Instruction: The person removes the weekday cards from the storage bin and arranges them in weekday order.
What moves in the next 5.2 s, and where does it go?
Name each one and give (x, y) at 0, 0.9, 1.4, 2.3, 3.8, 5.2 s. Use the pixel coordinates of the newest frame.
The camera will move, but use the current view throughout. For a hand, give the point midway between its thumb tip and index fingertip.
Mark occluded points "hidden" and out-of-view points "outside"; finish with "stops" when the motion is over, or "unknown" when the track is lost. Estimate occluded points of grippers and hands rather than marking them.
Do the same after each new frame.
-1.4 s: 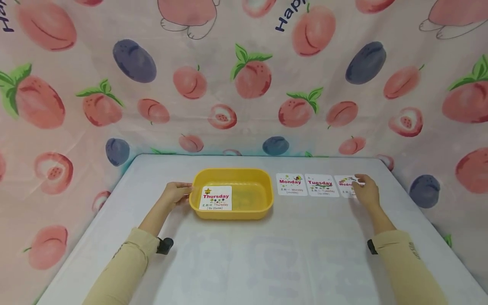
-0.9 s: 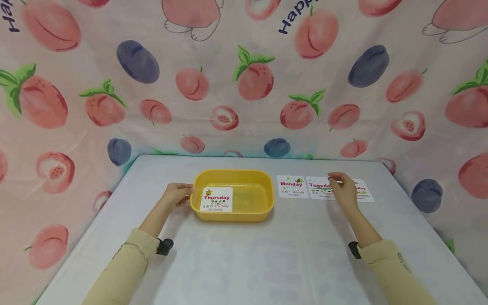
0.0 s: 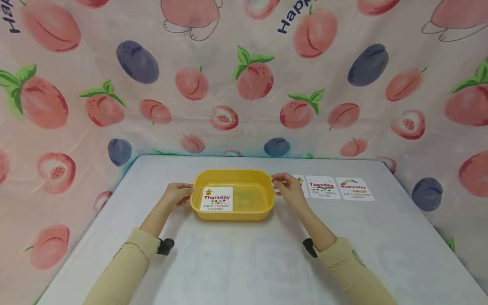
Thursday card: (217, 199) (217, 199) (217, 199) (215, 198) (221, 191) (225, 186)
right hand: (275, 180) (244, 184) (238, 189) (234, 193) (235, 189) (241, 186)

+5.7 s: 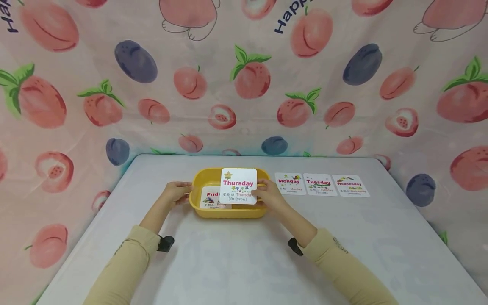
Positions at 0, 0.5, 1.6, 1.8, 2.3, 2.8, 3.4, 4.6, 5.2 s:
Thursday card: (239, 186) (259, 186) (298, 197) (299, 202) (298, 210) stops
right hand: (254, 186) (274, 186) (313, 192) (312, 197) (309, 205) (306, 205) (306, 205) (278, 183) (256, 183)

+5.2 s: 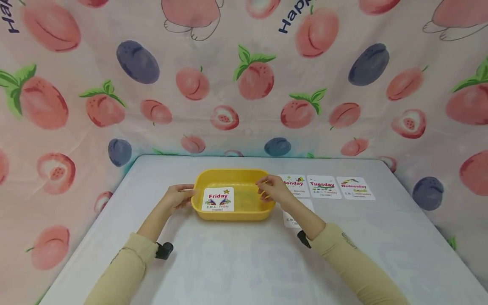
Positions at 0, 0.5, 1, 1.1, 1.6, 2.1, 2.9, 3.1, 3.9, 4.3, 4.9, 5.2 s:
Friday card: (218, 199) (218, 199) (218, 199) (218, 199) (218, 199) (215, 199) (217, 196) (218, 195) (224, 193) (224, 194) (228, 193) (232, 193)
right hand: (259, 185) (246, 189) (239, 190) (240, 190) (239, 191) (235, 193) (230, 193) (231, 192) (237, 191) (237, 190) (243, 185) (247, 184)

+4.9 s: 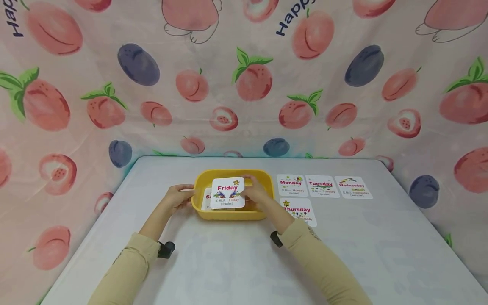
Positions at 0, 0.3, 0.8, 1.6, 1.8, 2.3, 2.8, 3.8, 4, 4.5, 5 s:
Friday card: (228, 192) (231, 192) (243, 193) (278, 198) (288, 200) (313, 207) (330, 210) stops
right hand: (242, 185) (246, 184) (257, 184) (293, 190) (302, 193) (326, 199) (339, 202) (340, 205) (339, 207) (341, 207) (344, 203)

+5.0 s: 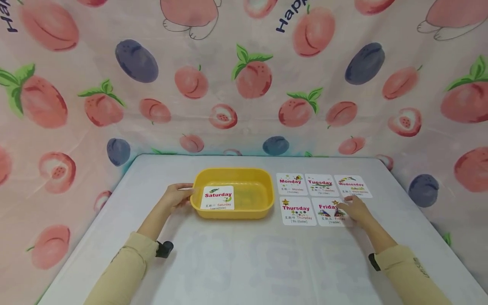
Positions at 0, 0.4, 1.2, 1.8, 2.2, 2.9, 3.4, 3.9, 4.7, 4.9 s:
right hand: (343, 202) (340, 200) (310, 190) (284, 184) (266, 183) (243, 187) (238, 193) (235, 193) (230, 190) (231, 192)

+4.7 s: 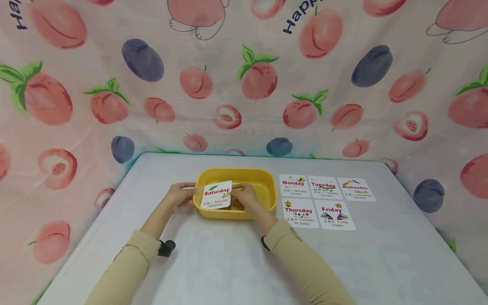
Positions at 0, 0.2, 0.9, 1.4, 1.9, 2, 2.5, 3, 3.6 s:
Saturday card: (217, 195) (217, 195) (221, 192) (222, 191) (226, 188) (227, 188) (238, 183) (253, 191) (287, 202)
right hand: (233, 191) (233, 193) (237, 189) (238, 187) (242, 186) (243, 186) (254, 183) (272, 189) (304, 199)

